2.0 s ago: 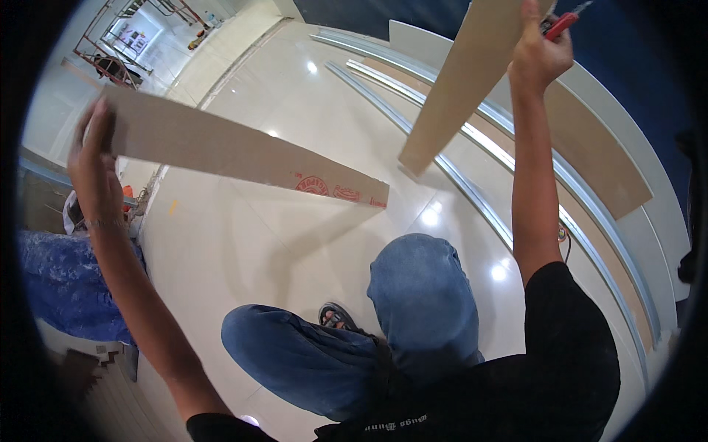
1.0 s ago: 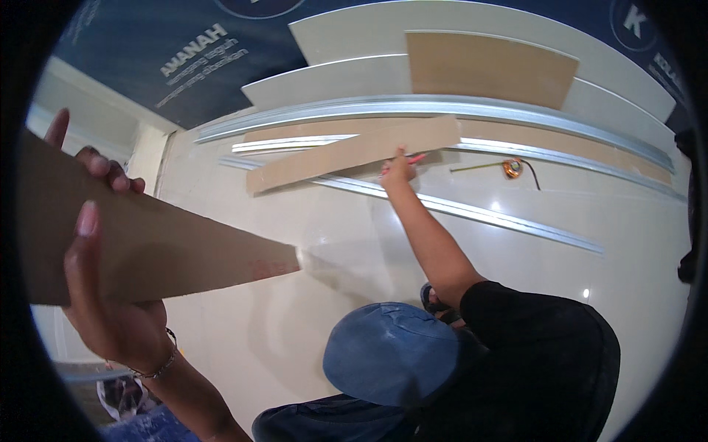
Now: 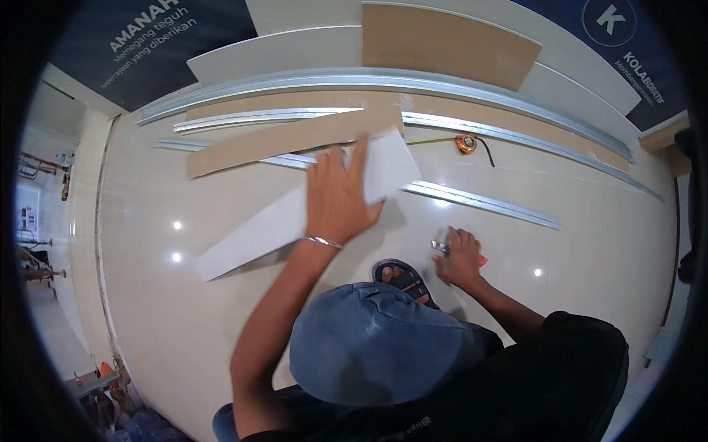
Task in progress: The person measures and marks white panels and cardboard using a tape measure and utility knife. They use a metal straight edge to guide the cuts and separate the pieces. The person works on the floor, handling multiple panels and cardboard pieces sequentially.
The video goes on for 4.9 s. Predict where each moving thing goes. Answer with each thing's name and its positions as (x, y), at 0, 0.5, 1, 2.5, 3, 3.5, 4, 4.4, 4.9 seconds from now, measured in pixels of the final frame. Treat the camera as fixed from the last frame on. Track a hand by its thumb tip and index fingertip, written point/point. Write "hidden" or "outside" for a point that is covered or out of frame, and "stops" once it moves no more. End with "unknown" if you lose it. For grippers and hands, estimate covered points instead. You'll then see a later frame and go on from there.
white panel strip with brown back: (297, 214) (200, 213) (343, 232) (414, 217) (388, 223) (387, 226) (393, 226) stops
orange tape measure: (466, 144) (466, 144) (466, 144) (341, 216) (445, 228) (495, 228) (492, 230) (491, 230) (486, 228)
right hand: (435, 255)/(446, 229) (305, 221)/(316, 201) (426, 217)/(430, 208) (341, 222)/(347, 208) (450, 235)/(453, 220) (498, 235)/(502, 222) (490, 240)/(498, 223) (489, 236)/(489, 221) (485, 228)/(484, 218)

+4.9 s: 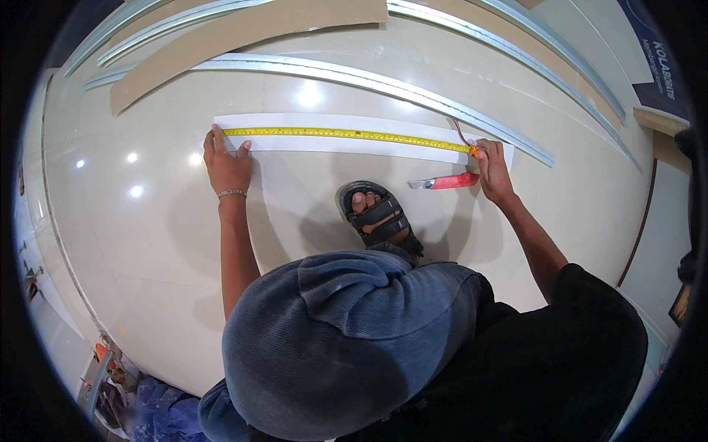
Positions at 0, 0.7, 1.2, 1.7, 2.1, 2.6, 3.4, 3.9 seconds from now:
white panel strip with brown back: (365, 134) (384, 141) stops
orange tape measure: (479, 151) (436, 146) (433, 153) (429, 161) (424, 156) (427, 155) stops
left hand: (245, 143)/(213, 127) (245, 144)/(207, 118) (199, 78)/(210, 45) (227, 156)/(220, 142) (207, 157)/(203, 152) (279, 135)/(287, 112) (372, 147)/(393, 141) (370, 150)/(393, 147)
right hand: (477, 152)/(476, 139) (430, 153)/(444, 126) (431, 168)/(435, 146) (440, 174)/(430, 150) (431, 171)/(425, 146) (431, 168)/(427, 147) (434, 167)/(427, 144) (440, 203)/(450, 182)

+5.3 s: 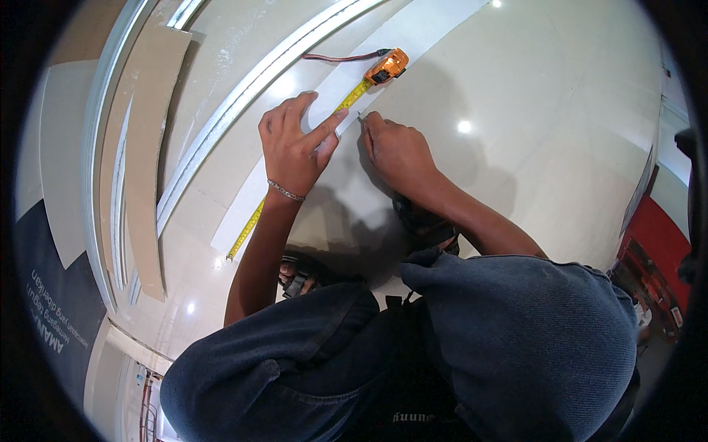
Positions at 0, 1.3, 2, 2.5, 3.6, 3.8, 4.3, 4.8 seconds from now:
brown cardboard strip: (146, 144) (146, 144) (146, 144) (146, 144) (144, 161) (135, 157) (136, 158) (125, 169)
red utility knife: (364, 124) (427, 107) (477, 158) stops
orange tape measure: (387, 67) (387, 67) (393, 112) (421, 134) outside stops
metal straight edge channel: (260, 80) (260, 80) (260, 80) (260, 80) (245, 96) (334, 89) (471, 198) (436, 219)
left hand: (327, 136)/(344, 112) (330, 131)/(346, 110) (261, 232)/(244, 235) (184, 276)/(134, 257) (163, 197)/(128, 186) (151, 197)/(117, 186) (159, 212)/(132, 198) (219, 246)/(211, 231)
right hand: (367, 134)/(376, 131) (418, 112)/(430, 105) (391, 119)/(386, 101) (399, 128)/(399, 106) (299, 70)/(273, 49) (398, 77)/(373, 43) (564, 203)/(579, 177) (581, 207)/(588, 183)

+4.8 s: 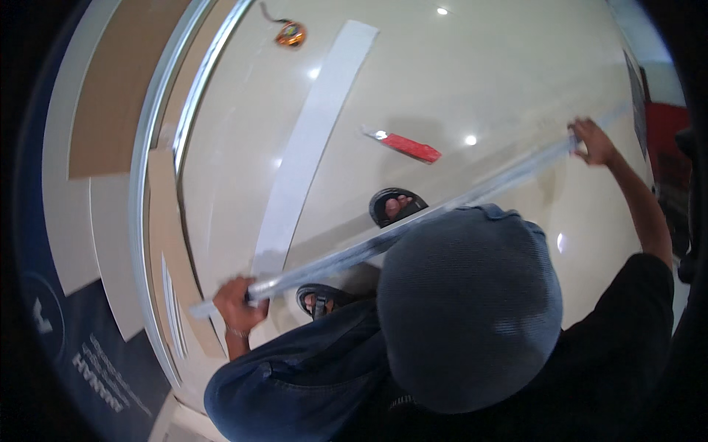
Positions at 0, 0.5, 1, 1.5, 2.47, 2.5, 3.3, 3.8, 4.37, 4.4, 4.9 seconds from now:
white panel strip with brown back: (306, 144) (306, 144) (299, 130) (297, 140) (303, 142) (303, 142) (300, 157) (299, 190) stops
orange tape measure: (291, 34) (291, 34) (291, 34) (291, 34) (291, 34) (291, 34) (291, 34) (273, 40) (248, 291) (247, 282) (265, 264)
metal straight edge channel: (426, 218) (381, 199) (406, 176) (405, 184) (370, 178) (370, 177) (444, 64) (385, 25) stops
left hand: (263, 295)/(253, 285) (254, 198)/(246, 167) (310, 200)/(273, 184) (304, 220)/(269, 195) (307, 192)/(265, 173) (310, 193)/(268, 171) (298, 214)/(266, 180) (251, 241)/(230, 219) (275, 286)/(279, 288) (274, 291)/(277, 293) (287, 251)/(295, 251)
right hand: (576, 152)/(570, 126) (491, 231)/(490, 208) (512, 217)/(512, 196) (477, 214)/(475, 190) (413, 194)/(410, 162) (412, 196)/(409, 163) (470, 92)/(476, 76) (285, 42)/(281, 31) (285, 255)/(273, 248) (286, 249)/(274, 242) (310, 241)/(290, 232)

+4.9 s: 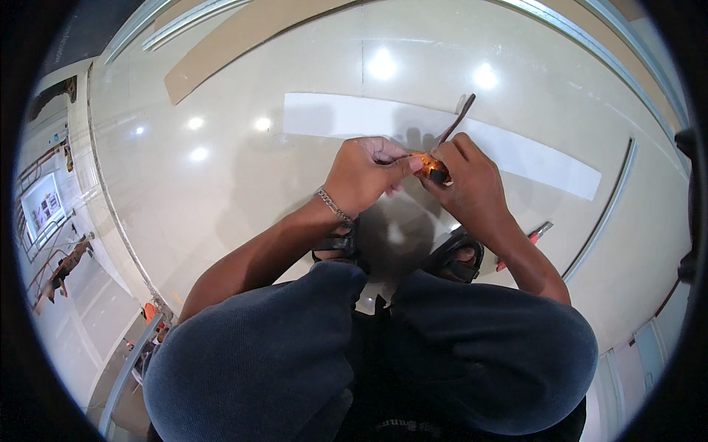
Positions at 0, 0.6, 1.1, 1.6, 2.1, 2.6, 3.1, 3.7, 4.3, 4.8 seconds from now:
red utility knife: (527, 243) (527, 243) (527, 243) (527, 243) (527, 243) (527, 243) (526, 242) (496, 156) (502, 149) (500, 151)
orange tape measure: (431, 168) (593, 174) (586, 170) (585, 174) (585, 172) (583, 172) (586, 174) (585, 179) stops
left hand: (413, 161)/(406, 164) (278, 97)/(277, 100) (280, 95)/(274, 94) (278, 93)/(273, 92) (275, 93)/(271, 93) (273, 92)/(268, 92) (450, 127)/(459, 115) (482, 128)/(487, 124) stops
right hand: (427, 182)/(436, 158) (589, 176)/(596, 165) (580, 175)/(585, 159) (581, 177)/(583, 161) (578, 173)/(582, 156) (578, 173)/(583, 151) (532, 227)/(549, 235) (483, 161)/(493, 162) (489, 150)/(498, 150) (488, 150)/(496, 152)

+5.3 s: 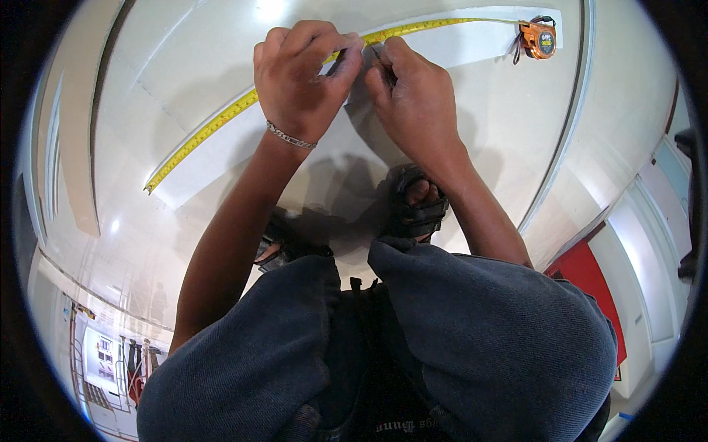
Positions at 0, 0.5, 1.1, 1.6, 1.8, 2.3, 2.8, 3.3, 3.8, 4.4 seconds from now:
white panel strip with brown back: (358, 75) (358, 75) (358, 75) (358, 75) (358, 75) (355, 53) (375, 3) (360, 5) stops
red utility knife: (382, 63) (377, 61) (395, 96) (407, 122) (407, 122) (407, 122) (407, 122) (369, 137) (341, 166) (341, 166)
orange tape measure: (538, 40) (538, 40) (537, 38) (500, 22) outside outside stops
metal straight edge channel: (571, 122) (571, 122) (571, 122) (571, 122) (571, 122) (571, 122) (571, 122) (552, 141) (465, 165) (483, 158)
left hand: (352, 50)/(350, 43) (353, 49)/(348, 44) (348, 40)/(343, 38) (285, 24)/(286, 22) (228, 34)/(231, 30) (300, 115)/(287, 61) (368, 75)/(365, 14) (345, 142)/(353, 121) (364, 96)/(374, 39) (381, 15)/outside
right hand: (366, 69)/(383, 66) (365, 64)/(380, 61) (396, 115)/(410, 114) (478, 39)/outside (454, 4)/outside (459, 67)/(484, 41) (510, 90)/(541, 77) (525, 139)/(544, 130) (439, 178)/(461, 156) (435, 193)/(460, 169)

